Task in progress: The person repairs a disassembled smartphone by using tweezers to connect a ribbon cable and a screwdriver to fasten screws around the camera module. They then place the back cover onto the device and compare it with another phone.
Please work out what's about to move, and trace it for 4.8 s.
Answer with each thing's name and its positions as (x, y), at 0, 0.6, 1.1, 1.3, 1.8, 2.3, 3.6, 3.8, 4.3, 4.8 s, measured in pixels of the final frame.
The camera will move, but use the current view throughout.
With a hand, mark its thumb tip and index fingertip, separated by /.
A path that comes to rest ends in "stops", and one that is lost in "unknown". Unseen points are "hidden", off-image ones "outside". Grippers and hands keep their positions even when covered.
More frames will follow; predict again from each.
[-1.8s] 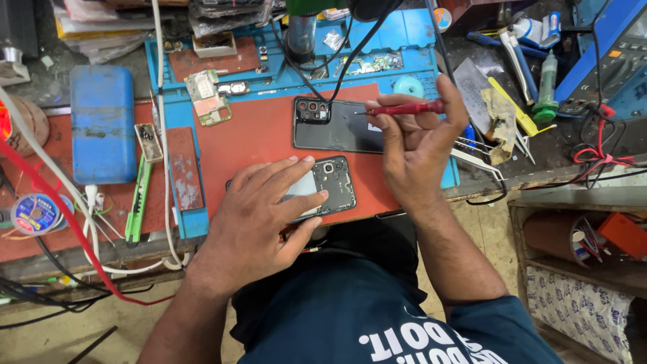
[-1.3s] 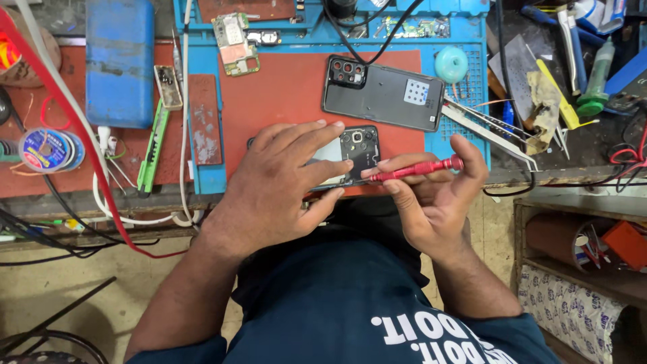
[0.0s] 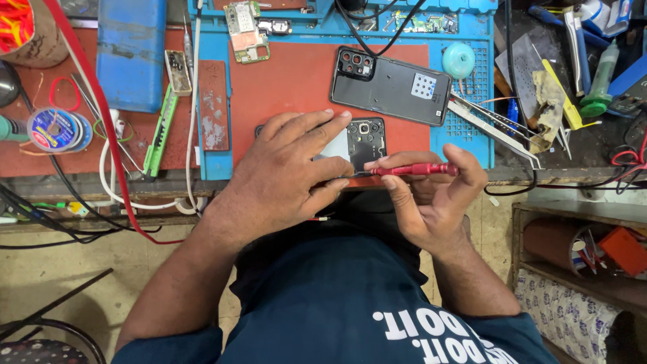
red precision screwdriver: (412, 170) (405, 173) (356, 177) (374, 173) hidden hidden (468, 92) (463, 130) (447, 144) (444, 149)
left hand: (344, 185)/(342, 170) (342, 188)/(341, 167) (344, 191)/(343, 162) (343, 192)/(339, 164) (341, 187)/(345, 164) (345, 189)/(347, 165) (359, 186)/(357, 160) (373, 176)/(369, 147) (380, 164)/(372, 150) (380, 162)/(371, 149)
right hand: (388, 178)/(440, 145) (383, 180)/(429, 151) (365, 195)/(383, 179) (354, 180)/(373, 152) (360, 187)/(370, 172) (355, 196)/(357, 179) (435, 101)/(522, 71) (433, 135)/(519, 97) (419, 151)/(487, 122) (412, 157)/(484, 127)

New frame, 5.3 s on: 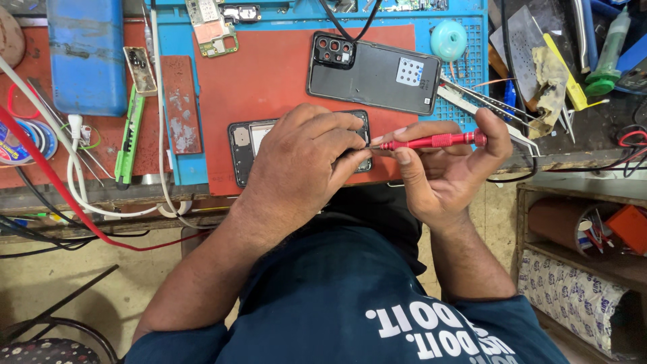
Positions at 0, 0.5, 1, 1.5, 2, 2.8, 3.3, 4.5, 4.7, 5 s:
red precision screwdriver: (433, 142) (432, 144) (405, 156) (396, 146) (396, 141) (398, 149) (414, 90) (430, 146) (425, 152) (418, 159)
left hand: (369, 158)/(357, 144) (359, 185)/(357, 157) (355, 184)/(354, 158) (357, 184)/(356, 160) (356, 183)/(356, 159) (356, 185)/(354, 159) (317, 193)/(297, 115) (323, 191)/(342, 173) stops
right hand: (399, 149)/(472, 116) (401, 150)/(473, 120) (380, 158)/(433, 135) (376, 152)/(410, 110) (385, 149)/(410, 108) (382, 157)/(411, 118) (393, 97)/(450, 58) (404, 152)/(478, 118) (397, 159)/(467, 127) (392, 162)/(459, 135)

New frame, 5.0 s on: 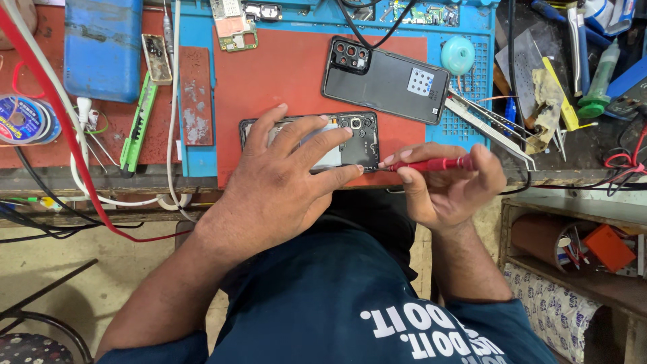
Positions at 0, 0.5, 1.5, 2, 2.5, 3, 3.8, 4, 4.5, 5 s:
red precision screwdriver: (430, 165) (431, 138) (405, 177) (410, 174) (414, 176) (411, 182) (480, 112) (469, 76) (458, 69) (478, 94)
left hand: (329, 191)/(355, 173) (336, 191)/(368, 167) (330, 187)/(364, 166) (329, 186)/(335, 122) (332, 186)/(327, 110) (330, 186)/(324, 106) (351, 184)/(353, 117) (371, 183)/(385, 101) (372, 184)/(385, 88) (349, 203)/(339, 84)
right hand: (402, 167)/(473, 144) (409, 147)/(470, 106) (385, 177)/(432, 161) (395, 179)/(435, 154) (397, 181)/(443, 155) (390, 182)/(419, 160) (448, 119)/(533, 92) (439, 82)/(512, 55) (427, 67)/(490, 50) (447, 97)/(524, 82)

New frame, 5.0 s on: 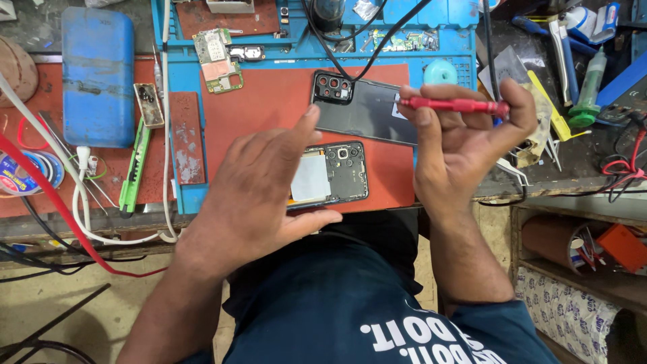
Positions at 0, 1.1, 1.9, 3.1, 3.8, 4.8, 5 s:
red precision screwdriver: (453, 105) (391, 153) hidden (359, 178) (547, 81) (561, 64) (561, 64)
black Samsung smartphone with open back: (301, 176) (297, 174) (299, 173) (308, 171) (308, 171) (343, 217) (334, 233)
left hand: (336, 222)/(310, 110) (319, 210)/(283, 117) (315, 212)/(283, 119) (223, 198)/(155, 102) (318, 216)/(306, 183) (358, 238)/(345, 184) (335, 230)/(338, 204)
right hand: (423, 110)/(496, 90) (365, 160)/(420, 122) (336, 190)/(344, 173) (355, 181)/(362, 151) (540, 100)/(549, 77) (374, 212)/(365, 191) (360, 232)/(356, 191)

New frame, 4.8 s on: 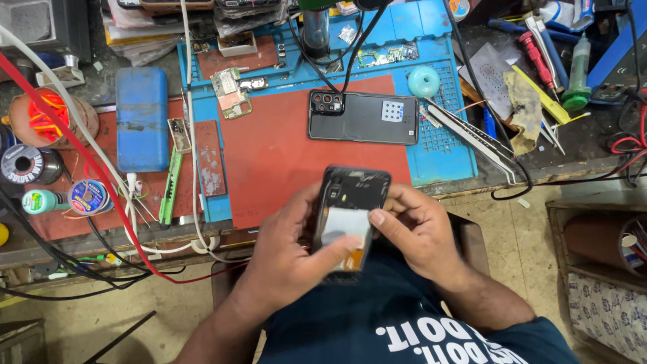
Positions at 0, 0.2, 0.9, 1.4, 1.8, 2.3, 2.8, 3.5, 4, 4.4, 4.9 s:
black Samsung smartphone with open back: (348, 224) (342, 241) (309, 181) (317, 163) (317, 167) (316, 169) (315, 169) (307, 166) stops
left hand: (354, 237)/(339, 190) (337, 234)/(339, 211) (293, 165)/(289, 157) (299, 149)/(297, 135) (300, 152)/(296, 140) (298, 153)/(297, 139) (299, 153)/(295, 142) (293, 150)/(289, 132) (293, 151)/(289, 134) (292, 151)/(288, 137) (284, 149)/(284, 133)
right hand: (373, 216)/(364, 197) (362, 235)/(356, 199) (345, 197)/(335, 164) (341, 172)/(341, 141) (340, 174)/(339, 143) (339, 175)/(339, 145) (339, 175)/(339, 146) (336, 174)/(336, 143) (336, 174)/(335, 143) (336, 174)/(335, 144) (362, 151)/(364, 118)

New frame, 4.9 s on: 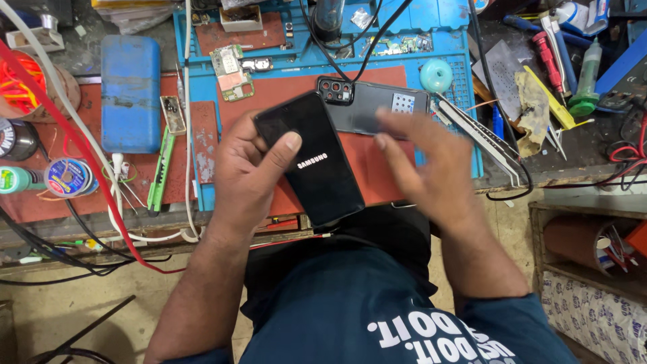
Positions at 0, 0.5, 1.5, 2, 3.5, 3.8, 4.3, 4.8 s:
black Samsung smartphone with open back: (309, 160) (300, 171) (310, 144) stops
black phone back cover: (371, 106) (379, 90) (425, 133) (416, 171) (360, 200) (356, 206) (348, 210) (378, 189)
bunch of metal tweezers: (478, 136) (478, 136) (478, 136) (478, 136) (482, 119) (558, 85) (437, 83) (437, 102)
left hand: (291, 137)/(291, 120) (288, 137)/(282, 106) (381, 166)/(379, 153) (379, 173)/(384, 177) (343, 188)/(345, 184) (339, 194)/(342, 190) (330, 192)/(330, 189) (357, 185)/(360, 146)
right hand: (372, 144)/(377, 109) (382, 122)/(401, 68) (458, 147)/(494, 129) (426, 187)/(428, 169) (480, 129)/(492, 113) (549, 95)/(565, 77) (420, 85)/(436, 67) (374, 217)/(373, 188)

